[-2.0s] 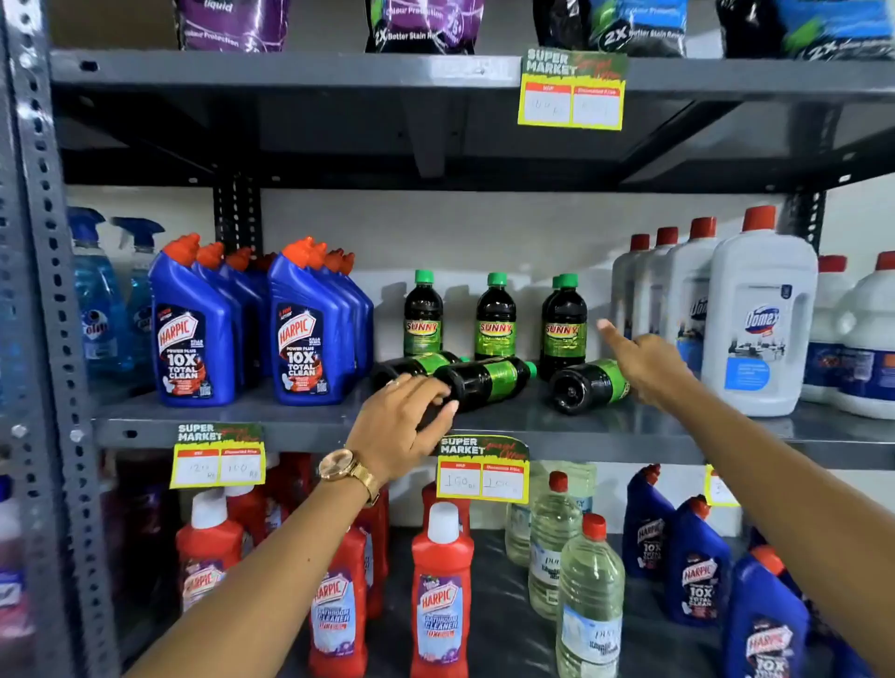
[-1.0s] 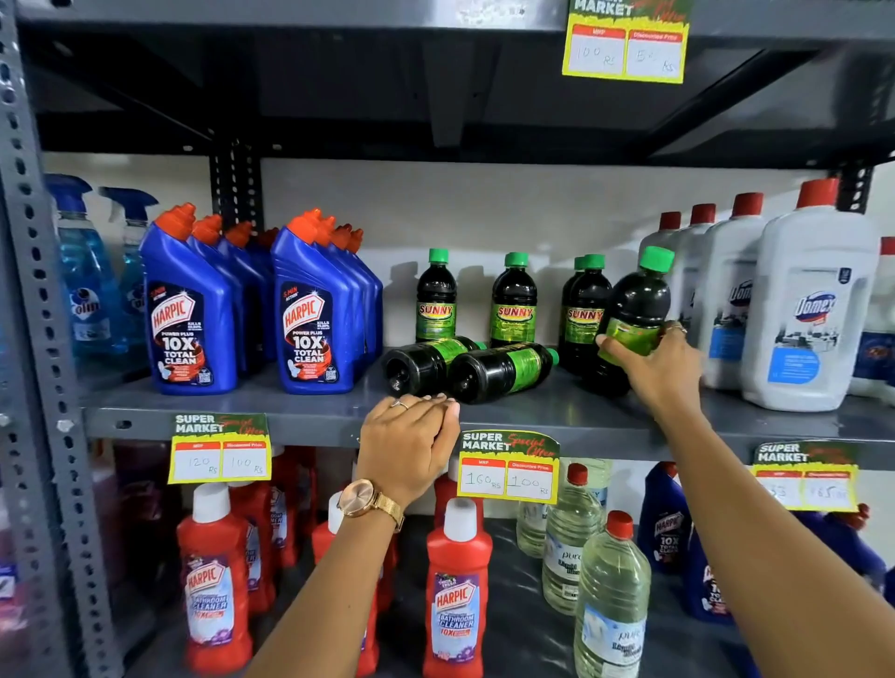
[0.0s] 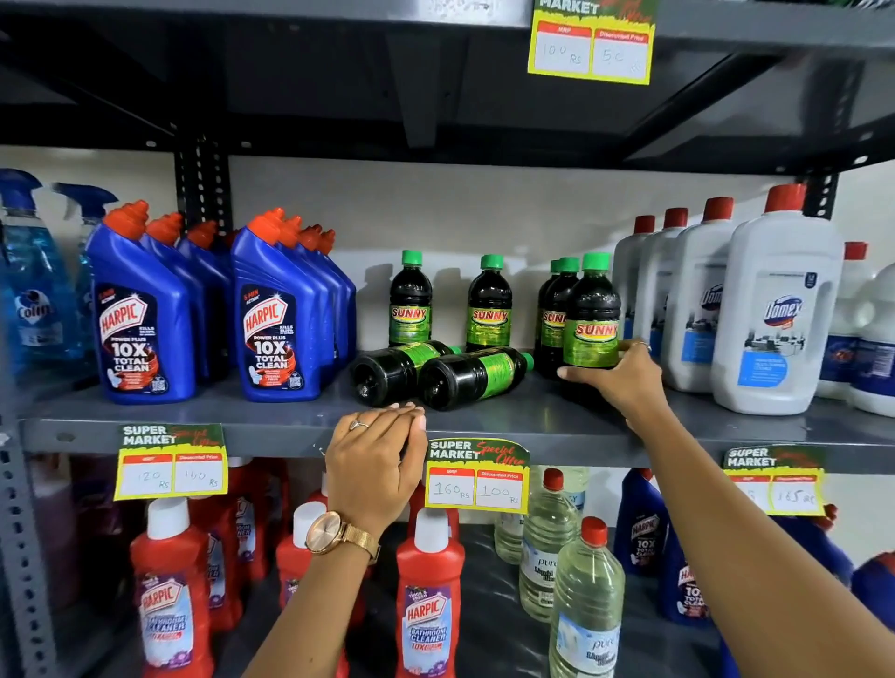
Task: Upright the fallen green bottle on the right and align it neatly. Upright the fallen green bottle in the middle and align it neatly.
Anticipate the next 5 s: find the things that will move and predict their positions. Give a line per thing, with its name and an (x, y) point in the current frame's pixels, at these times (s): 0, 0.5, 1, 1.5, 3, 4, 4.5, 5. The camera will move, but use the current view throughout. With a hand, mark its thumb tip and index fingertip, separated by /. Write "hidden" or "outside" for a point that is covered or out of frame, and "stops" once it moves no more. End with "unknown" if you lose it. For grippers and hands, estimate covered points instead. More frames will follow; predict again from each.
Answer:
dark Sunny bottle with green cap and label: (474, 376) (474, 376) (474, 376) (460, 378) (502, 328) (497, 327) stops
left hand: (415, 415)/(416, 413) (416, 414)/(416, 414) (365, 415)/(363, 417) (361, 413)/(359, 414) (359, 413)/(358, 410) (361, 413)/(360, 409) (364, 420)/(362, 412) (353, 429)/(339, 414)
right hand: (560, 371)/(609, 351) (560, 373)/(611, 354) (489, 328)/(520, 369) (454, 332)/(491, 383) (475, 377)/(490, 362) (468, 372)/(519, 362) (470, 343)/(507, 330) (369, 334)/(417, 374)

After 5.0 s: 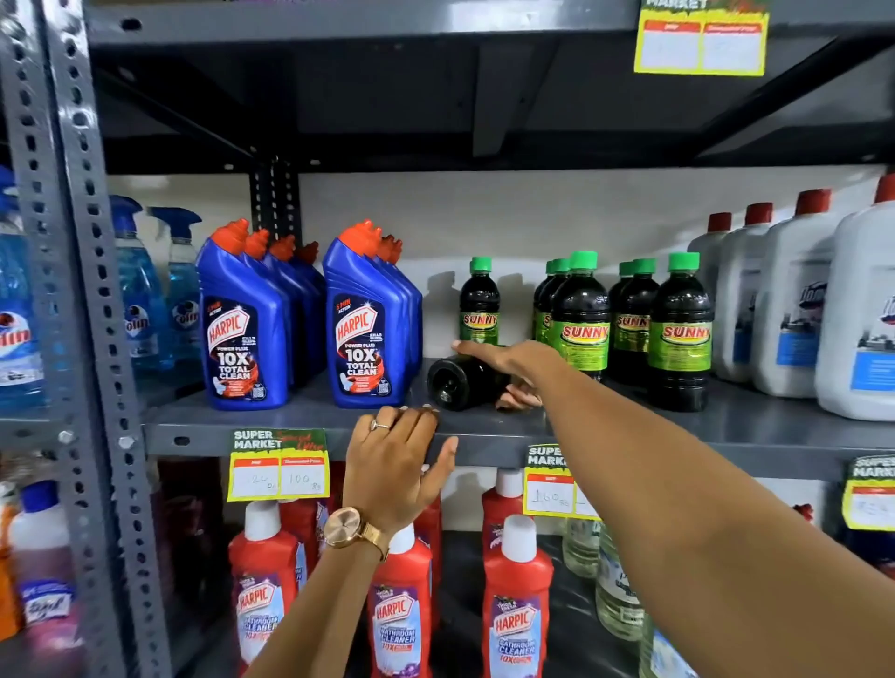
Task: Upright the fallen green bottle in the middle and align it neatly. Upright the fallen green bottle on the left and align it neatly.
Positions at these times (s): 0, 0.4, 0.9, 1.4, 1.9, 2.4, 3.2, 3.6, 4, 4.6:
dark Sunny bottle with green cap and label: (468, 379) (480, 368) (480, 328) stops
left hand: (448, 434)/(429, 420) (449, 435)/(431, 420) (449, 435)/(433, 422) (448, 434)/(436, 419) (448, 432)/(436, 421) (449, 434)/(436, 423) (476, 388)/(442, 373) (516, 399)/(464, 367) (514, 398)/(471, 371) (513, 396)/(474, 373)
right hand: (452, 340)/(496, 380) (465, 340)/(486, 369) (448, 358)/(491, 351) (462, 378)/(498, 354) (458, 381)/(496, 356) (457, 379)/(499, 354) (539, 386)/(582, 402) (563, 397)/(597, 370) (562, 391)/(590, 370) (563, 390)/(589, 369)

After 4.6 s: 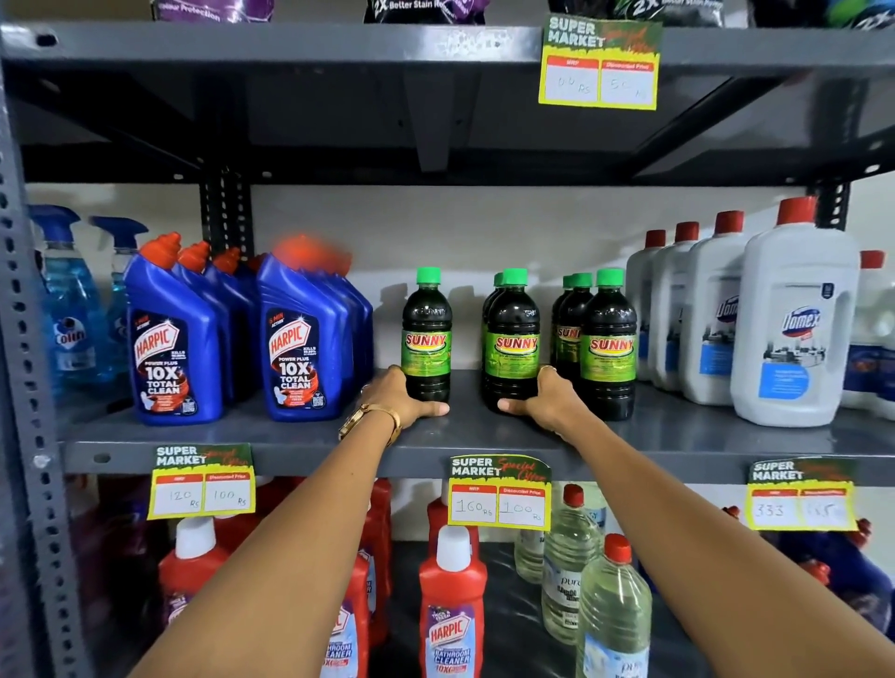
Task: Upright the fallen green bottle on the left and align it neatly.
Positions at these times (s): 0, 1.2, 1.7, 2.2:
left hand: (450, 408)/(415, 385) (549, 416)/(546, 415) (565, 438)/(552, 413) (564, 441)/(550, 413)
right hand: (498, 401)/(527, 380) (588, 398)/(611, 380) stops

